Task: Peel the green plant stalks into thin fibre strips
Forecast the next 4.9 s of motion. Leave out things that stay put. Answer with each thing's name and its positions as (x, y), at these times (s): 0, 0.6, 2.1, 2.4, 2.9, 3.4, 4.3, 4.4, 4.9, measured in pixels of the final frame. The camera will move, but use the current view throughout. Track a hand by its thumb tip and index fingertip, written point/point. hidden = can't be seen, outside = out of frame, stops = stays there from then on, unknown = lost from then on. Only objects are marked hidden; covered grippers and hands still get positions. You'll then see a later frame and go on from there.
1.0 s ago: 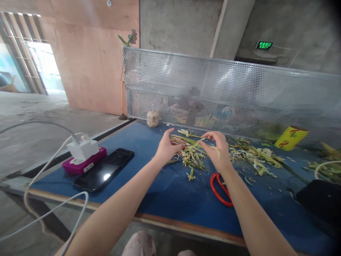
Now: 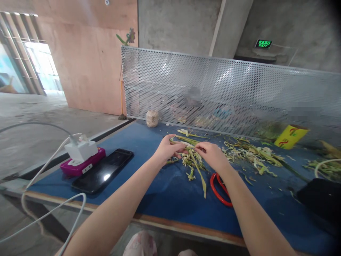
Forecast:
left hand: (187, 146)/(176, 135) (187, 149)/(179, 131) (192, 154)/(179, 134) (193, 151)/(182, 135) (188, 153)/(170, 128) (193, 158)/(173, 131) (191, 146)/(185, 136) (190, 147)/(185, 137) (189, 147)/(190, 149)
right hand: (196, 150)/(193, 149) (190, 151)/(185, 153) (193, 148)/(196, 156) (194, 146)/(196, 155) (191, 154)/(192, 159) (189, 152)/(187, 148) (191, 148)/(193, 146) (190, 150)/(191, 149) (189, 149)/(186, 150)

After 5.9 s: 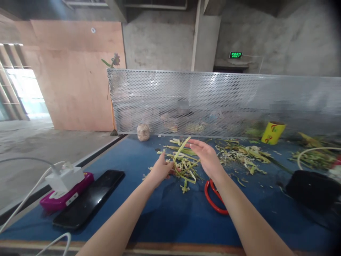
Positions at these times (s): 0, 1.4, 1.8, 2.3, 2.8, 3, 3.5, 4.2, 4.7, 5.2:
green plant stalk: (177, 154) (178, 160) (179, 161) (180, 159) (176, 162) stops
left hand: (176, 162)/(166, 152) (175, 157)/(167, 147) (175, 159)/(167, 148) (176, 158)/(169, 148) (175, 159)/(169, 151) (175, 160)/(169, 151) (175, 159)/(170, 152) stops
right hand: (189, 146)/(187, 141) (184, 168)/(189, 173) (185, 166)/(189, 172) (186, 162)/(190, 169) (184, 168)/(188, 173) (184, 170)/(188, 175) (183, 172)/(186, 177) (184, 170)/(187, 173) (182, 170)/(184, 174) (177, 170)/(175, 166)

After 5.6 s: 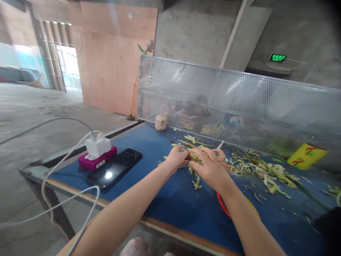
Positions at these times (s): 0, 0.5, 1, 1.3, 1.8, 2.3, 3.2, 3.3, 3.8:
green plant stalk: (190, 154) (188, 154) (187, 150) (190, 151) (191, 151) (193, 149) (199, 150) (199, 148) (202, 148)
left hand: (190, 152)/(186, 146) (184, 146)/(183, 142) (181, 143)/(178, 140) (186, 144)/(184, 140) (190, 145)/(178, 131) (189, 142)/(171, 127) (197, 147)/(180, 136) (197, 149)/(183, 136) (199, 149)/(186, 135)
right hand: (195, 163)/(191, 165) (182, 185)/(179, 188) (190, 213)/(188, 214) (199, 163)/(200, 173) (192, 158)/(191, 146) (197, 153)/(195, 149) (198, 152)/(201, 150) (201, 150)/(202, 149) (205, 148)/(205, 148)

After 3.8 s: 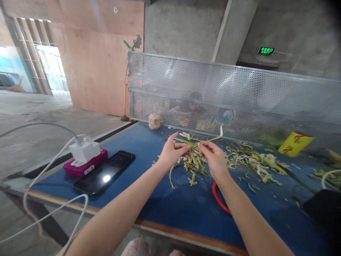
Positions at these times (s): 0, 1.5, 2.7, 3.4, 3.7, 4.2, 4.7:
left hand: (192, 147)/(179, 134) (193, 150)/(182, 136) (190, 147)/(180, 129) (192, 149)/(184, 130) (189, 147)/(181, 129) (191, 150)/(191, 129) (192, 150)/(195, 132)
right hand: (199, 145)/(198, 145) (194, 147)/(194, 148) (191, 153)/(193, 154) (196, 154)/(201, 159) (194, 155)/(197, 161) (194, 147)/(193, 144) (197, 145)/(196, 147)

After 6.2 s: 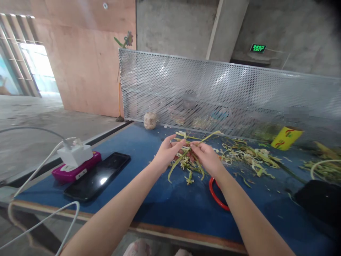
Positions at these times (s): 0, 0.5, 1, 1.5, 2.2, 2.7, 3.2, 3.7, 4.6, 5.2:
left hand: (186, 141)/(178, 135) (184, 143)/(171, 130) (186, 139)/(173, 134) (192, 148)/(179, 126) (192, 150)/(177, 128) (192, 154)/(183, 129) (188, 145)/(174, 129) (186, 143)/(170, 126) (192, 153)/(178, 136) (191, 151)/(179, 140)
right hand: (190, 145)/(188, 146) (188, 149)/(189, 147) (189, 148)/(189, 151) (193, 145)/(195, 154) (195, 144)/(195, 152) (195, 143)/(195, 146) (193, 143)/(192, 145) (189, 148)/(191, 152) (191, 146)/(189, 149) (191, 146)/(188, 150)

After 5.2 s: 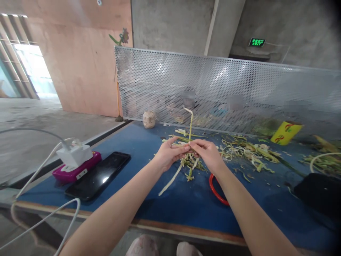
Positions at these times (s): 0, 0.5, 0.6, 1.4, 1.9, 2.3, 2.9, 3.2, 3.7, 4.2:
left hand: (189, 148)/(178, 137) (187, 142)/(179, 136) (187, 143)/(178, 136) (190, 148)/(178, 133) (189, 146)/(179, 134) (188, 145)/(177, 133) (184, 144)/(173, 128) (185, 146)/(173, 127) (186, 146)/(171, 127) (181, 148)/(174, 126)
right hand: (190, 143)/(186, 147) (192, 141)/(189, 142) (191, 141)/(189, 143) (191, 143)/(190, 144) (192, 141)/(192, 142) (192, 143)/(192, 142) (187, 148)/(184, 146) (187, 145)/(189, 147) (185, 147)/(188, 152) (189, 148)/(186, 147)

